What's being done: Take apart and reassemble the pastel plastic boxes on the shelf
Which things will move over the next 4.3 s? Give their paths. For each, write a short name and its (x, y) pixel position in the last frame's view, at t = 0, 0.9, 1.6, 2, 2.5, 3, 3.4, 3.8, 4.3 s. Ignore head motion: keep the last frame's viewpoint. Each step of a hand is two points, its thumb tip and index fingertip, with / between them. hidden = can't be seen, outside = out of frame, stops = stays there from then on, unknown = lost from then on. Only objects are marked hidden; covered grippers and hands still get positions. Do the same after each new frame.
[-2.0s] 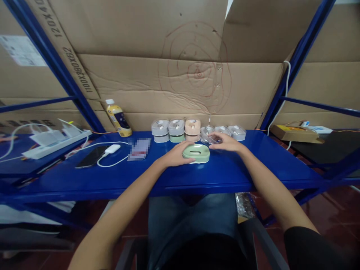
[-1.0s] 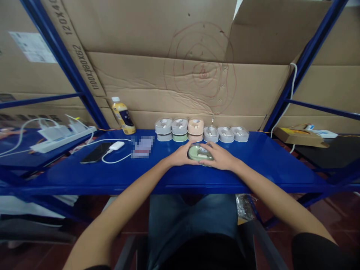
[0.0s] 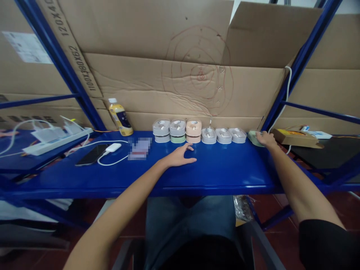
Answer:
gray box tray 1: (209, 138) (208, 143) (197, 155) (189, 142) (199, 156) (198, 156) (209, 151) (206, 136) (207, 136)
clear lid of gray box 1: (209, 133) (208, 138) (212, 138) (212, 139) (200, 148) (198, 153) (210, 146) (207, 132) (207, 132)
cream box base 1: hidden hidden (197, 160) (197, 160) (197, 160) (204, 165) hidden hidden hidden
left hand: (196, 160)/(194, 145) (196, 161)/(195, 146) (196, 162)/(197, 156) (187, 146)/(186, 146) (197, 167)/(197, 139) (197, 166)/(196, 138) (190, 151)/(191, 140) (190, 151)/(191, 141) (188, 149)/(189, 140)
right hand: (256, 131)/(262, 133) (202, 149)/(206, 139) (210, 146)/(210, 135) (210, 144)/(211, 137) (203, 159)/(197, 140) (199, 165)/(191, 145) (211, 160)/(211, 141) (204, 142)/(207, 128) (190, 134)/(196, 124)

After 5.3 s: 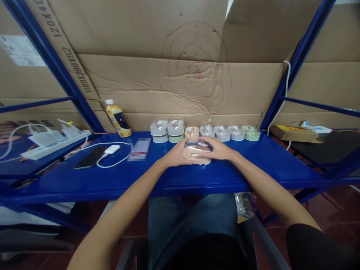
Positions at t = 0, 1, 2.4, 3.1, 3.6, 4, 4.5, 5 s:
peach box tray: (197, 154) (193, 142) (200, 156) (249, 127) (254, 129) stops
clear lid of peach box: (198, 147) (220, 137) (200, 151) (249, 123) (253, 124) stops
gray box tray 2: (175, 130) (175, 130) (175, 130) (175, 130) (175, 130) (174, 129) (199, 148) (199, 154)
clear lid of gray box 2: (175, 124) (175, 124) (175, 124) (175, 124) (175, 124) (174, 124) (194, 143) (199, 150)
left hand: (197, 164)/(194, 140) (188, 147)/(188, 145) (199, 167)/(197, 141) (195, 156)/(193, 139) (192, 152)/(189, 149) (178, 138)/(176, 144) (190, 153)/(189, 137) (199, 165)/(196, 141)
right hand: (198, 156)/(196, 139) (212, 138)/(211, 133) (201, 166)/(195, 145) (244, 126)/(260, 122) (193, 135)/(194, 122) (179, 137)/(174, 125) (210, 156)/(199, 140) (202, 165)/(195, 142)

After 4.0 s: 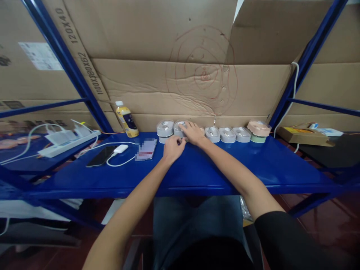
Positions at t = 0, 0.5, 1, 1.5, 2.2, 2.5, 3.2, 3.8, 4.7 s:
gray box tray 2: (180, 130) (206, 149) (205, 155) (203, 153) (200, 151) (202, 155) (203, 155) (203, 156) (238, 124)
clear lid of gray box 2: (180, 125) (200, 144) (205, 151) (222, 132) (219, 137) (205, 148) (203, 151) (203, 151) (238, 119)
cream box base 3: hidden hidden (211, 165) (204, 162) (204, 162) (204, 162) (210, 166) (211, 166) hidden
left hand: (184, 139)/(181, 145) (196, 154)/(194, 138) (205, 167)/(201, 142) (201, 159)/(201, 155) (198, 155)/(196, 152) (199, 163)/(199, 143) (200, 167)/(198, 139) (201, 167)/(200, 143) (197, 153)/(194, 140)
right hand: (184, 138)/(179, 127) (215, 157)/(204, 141) (207, 166)/(200, 143) (218, 136)/(218, 131) (213, 145)/(213, 132) (205, 158)/(202, 140) (200, 163)/(197, 144) (200, 163)/(198, 144) (235, 126)/(245, 119)

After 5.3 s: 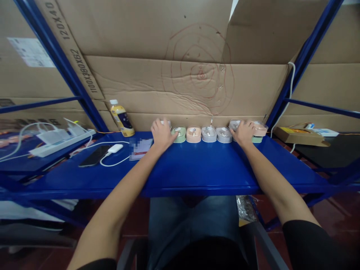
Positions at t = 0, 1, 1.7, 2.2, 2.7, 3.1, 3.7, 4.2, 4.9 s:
gray box tray 3: (162, 128) (197, 153) (192, 142) (198, 155) (198, 156) (198, 156) (192, 152) stops
clear lid of gray box 3: (163, 123) (198, 148) (215, 138) (213, 137) (198, 152) (197, 151) (191, 147) stops
cream box base 4: hidden (206, 162) (200, 160) (200, 160) (204, 165) (202, 165) (195, 158) (195, 158) hidden
gray box tray 4: (224, 137) (224, 137) (224, 137) (224, 137) (224, 137) (224, 137) (222, 137) (226, 151) (224, 155)
clear lid of gray box 4: (223, 132) (223, 132) (223, 132) (223, 132) (223, 132) (223, 132) (222, 132) (224, 144) (214, 138)
left hand: (177, 132)/(167, 121) (199, 163)/(199, 140) (188, 147)/(189, 145) (195, 164)/(198, 149) (199, 167)/(197, 141) (193, 164)/(196, 143) (189, 158)/(187, 136) (191, 149)/(191, 141) (196, 154)/(194, 138)
right hand: (233, 129)/(242, 124) (196, 165)/(190, 138) (209, 143)/(211, 136) (206, 145)/(207, 132) (196, 167)/(190, 147) (201, 165)/(195, 146) (217, 146)/(220, 135) (218, 148)/(225, 139) (209, 148)/(210, 130)

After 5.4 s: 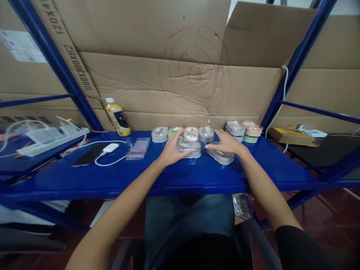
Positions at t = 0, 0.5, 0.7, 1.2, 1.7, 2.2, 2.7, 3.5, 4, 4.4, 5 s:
gray box tray 3: (191, 152) (191, 152) (191, 152) (191, 152) (191, 152) (189, 152) (188, 151) (188, 151) (188, 151) (187, 151) (200, 158)
clear lid of gray box 3: (188, 140) (183, 137) (183, 136) (181, 136) (188, 140) (187, 146) (186, 145) (187, 146) (187, 146) (186, 146) hidden
gray box tray 4: (220, 154) (217, 147) (231, 142) (215, 150) (211, 153) (212, 152) (212, 152) (212, 152) (213, 152) (212, 152) (198, 147)
clear lid of gray box 4: (217, 145) (213, 141) (229, 139) (213, 144) (209, 141) (210, 141) (210, 146) (211, 146) (211, 146) (210, 147) (198, 141)
left hand: (193, 151)/(186, 130) (188, 144)/(177, 128) (188, 144)/(176, 127) (187, 143)/(175, 126) (193, 150)/(186, 130) (193, 152)/(186, 133) (191, 150)/(180, 138) (191, 150)/(181, 140) (191, 150)/(181, 141) (191, 150)/(181, 140) (200, 162)/(190, 134)
right hand: (205, 150)/(210, 133) (213, 146)/(214, 134) (223, 139)/(228, 138) (208, 150)/(212, 136) (205, 149)/(207, 126) (204, 145)/(210, 132) (203, 150)/(208, 139) (204, 150)/(210, 138) (205, 150)/(211, 138) (206, 157)/(211, 143) (198, 155)/(199, 132)

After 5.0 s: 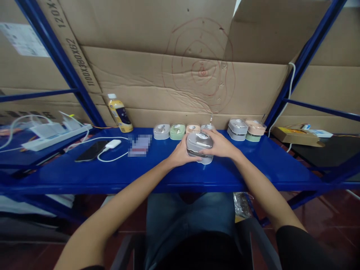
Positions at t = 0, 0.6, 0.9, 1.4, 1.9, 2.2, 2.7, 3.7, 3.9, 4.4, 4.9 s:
gray box tray 1: (208, 129) (208, 129) (208, 129) (208, 129) (204, 133) (205, 139) (198, 153) (196, 140) (202, 152) (198, 153) (198, 154)
clear lid of gray box 1: (208, 127) (208, 127) (208, 127) (208, 127) (205, 129) (206, 135) (199, 139) (217, 136) (216, 135) (196, 149) (197, 150)
gray box tray 3: (201, 156) (203, 155) (223, 146) (222, 137) (225, 137) stops
gray box tray 4: (200, 145) (202, 146) (225, 137) (221, 128) (224, 128) stops
clear lid of gray box 4: (200, 139) (202, 140) (225, 133) (221, 124) stops
left hand: (202, 160)/(192, 132) (199, 156)/(189, 130) (198, 154)/(191, 135) (197, 155)/(192, 138) (197, 154)/(192, 138) (195, 152)/(191, 137) (197, 162)/(192, 134) (190, 143)/(188, 142) (198, 160)/(197, 149) (199, 162)/(195, 136) (197, 163)/(195, 137)
right hand: (199, 153)/(200, 130) (203, 156)/(204, 135) (222, 144)/(231, 130) (220, 132)/(227, 123) (205, 136)/(207, 124) (200, 140)/(207, 134) (199, 153)/(195, 132) (208, 131)/(211, 123) (206, 134)/(210, 124) (196, 161)/(188, 143) (195, 163)/(188, 143)

